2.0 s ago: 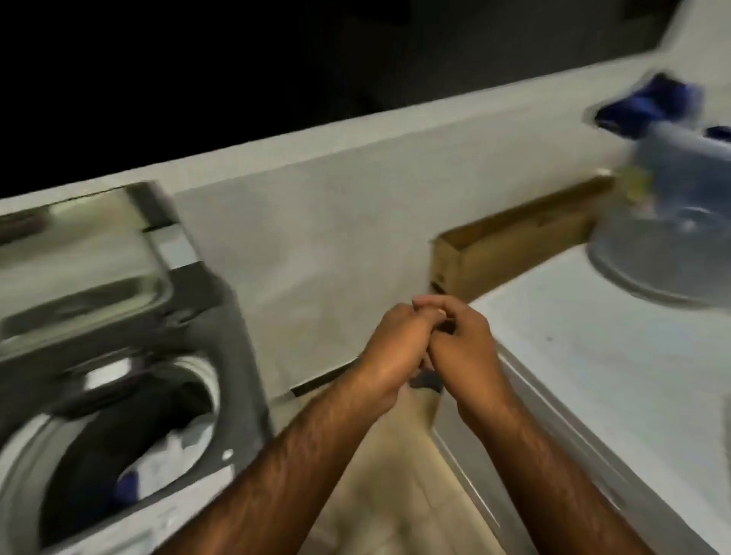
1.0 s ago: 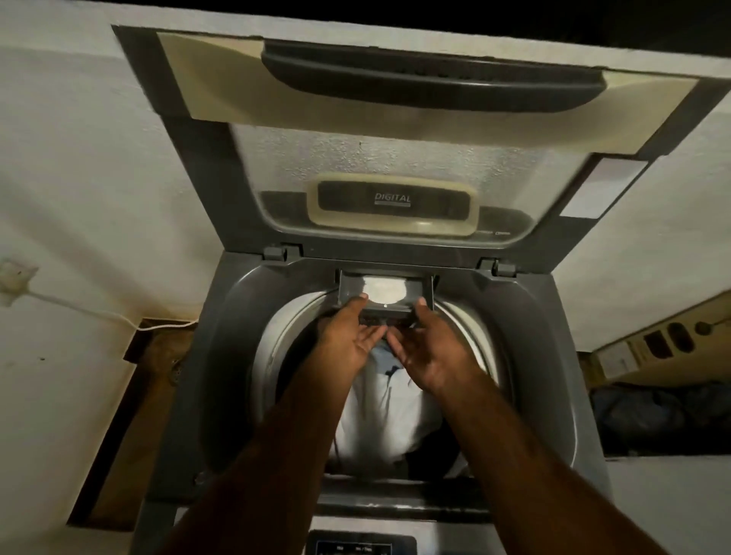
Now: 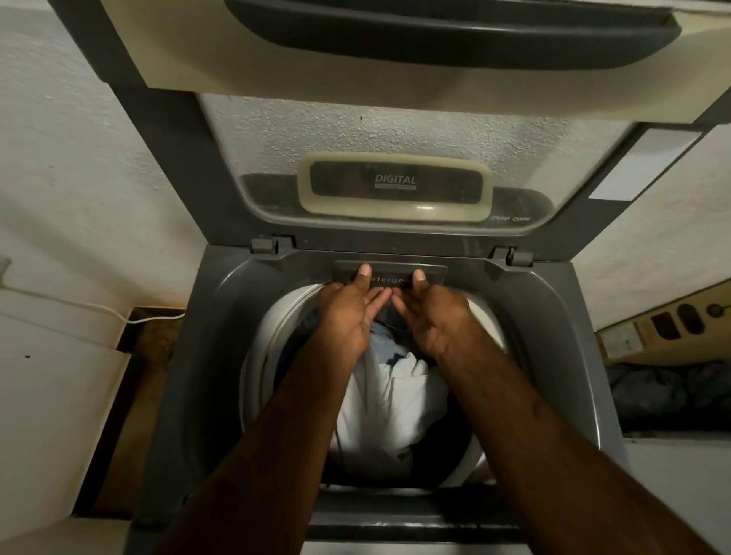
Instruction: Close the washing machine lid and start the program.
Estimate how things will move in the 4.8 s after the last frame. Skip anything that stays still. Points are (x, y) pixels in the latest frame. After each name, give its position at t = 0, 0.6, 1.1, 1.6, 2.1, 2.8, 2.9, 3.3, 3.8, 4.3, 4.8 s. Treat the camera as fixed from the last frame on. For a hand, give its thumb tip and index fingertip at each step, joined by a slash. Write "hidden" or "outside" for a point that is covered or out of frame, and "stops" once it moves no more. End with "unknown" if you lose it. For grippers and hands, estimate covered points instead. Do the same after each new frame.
cream and grey washing machine lid with window: (411, 128) (411, 128) (411, 128) (413, 128) (413, 157) (411, 308) (408, 331) (404, 362) (396, 363) (396, 369) (396, 369)
left hand: (370, 273)/(368, 277) (369, 278)/(373, 276) (365, 157)/(384, 152) (403, 24)/(384, 73) (388, 97)/(377, 121) (374, 544)/(370, 495) outside (387, 505)/(369, 460) (370, 470)/(358, 453) (385, 527)/(364, 451) (374, 553)/(355, 467)
right hand: (410, 274)/(402, 277) (416, 283)/(409, 280) (484, 209)/(474, 186) (573, 112)/(574, 70) (462, 155)/(481, 69) (463, 477)/(458, 450) (452, 511)/(452, 501) (416, 507)/(428, 515) (397, 488)/(391, 479) (470, 554)/(481, 460) outside/(600, 527)

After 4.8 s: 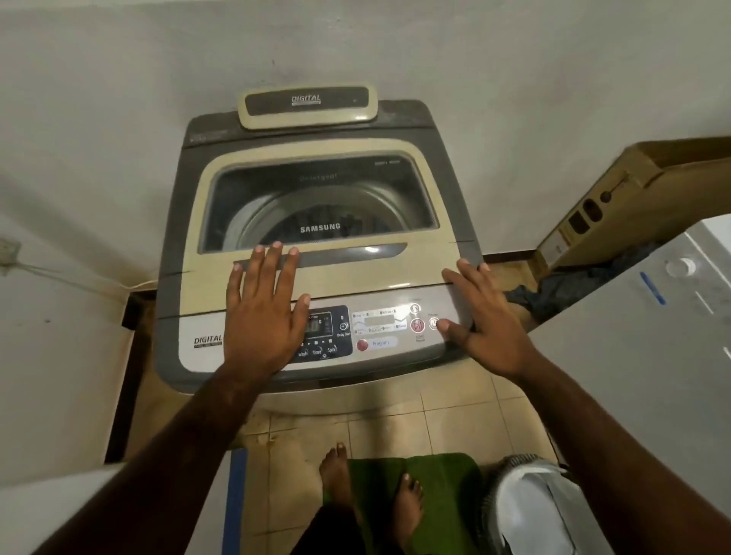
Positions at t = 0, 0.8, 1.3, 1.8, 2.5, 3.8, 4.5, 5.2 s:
left hand: (308, 295)/(290, 253) (302, 291)/(285, 248) (284, 293)/(280, 251) (281, 294)/(280, 253) (259, 299)/(252, 259) stops
right hand: (438, 319)/(450, 267) (436, 315)/(445, 268) (403, 326)/(434, 274) (363, 337)/(424, 278) (363, 338)/(424, 277) (363, 338)/(422, 276) (397, 353)/(425, 295) (417, 408)/(420, 329)

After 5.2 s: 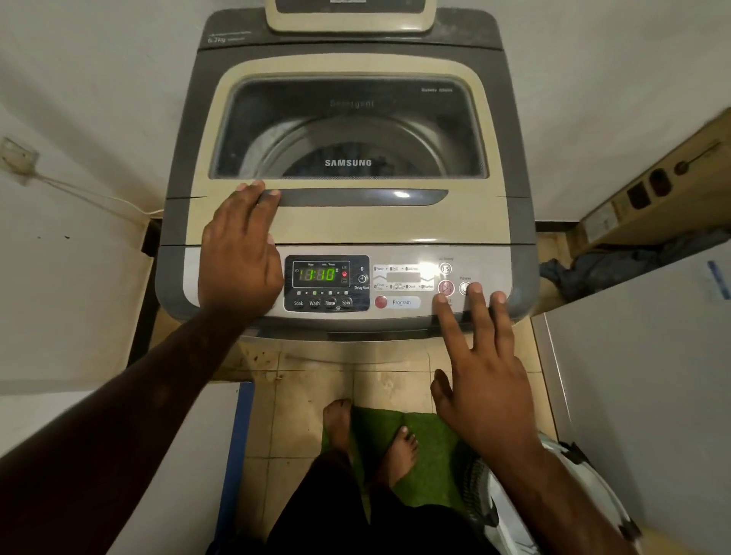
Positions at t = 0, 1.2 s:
left hand: (270, 236)/(266, 191) (279, 251)/(271, 197)
right hand: (432, 377)/(449, 294) (407, 359)/(441, 275)

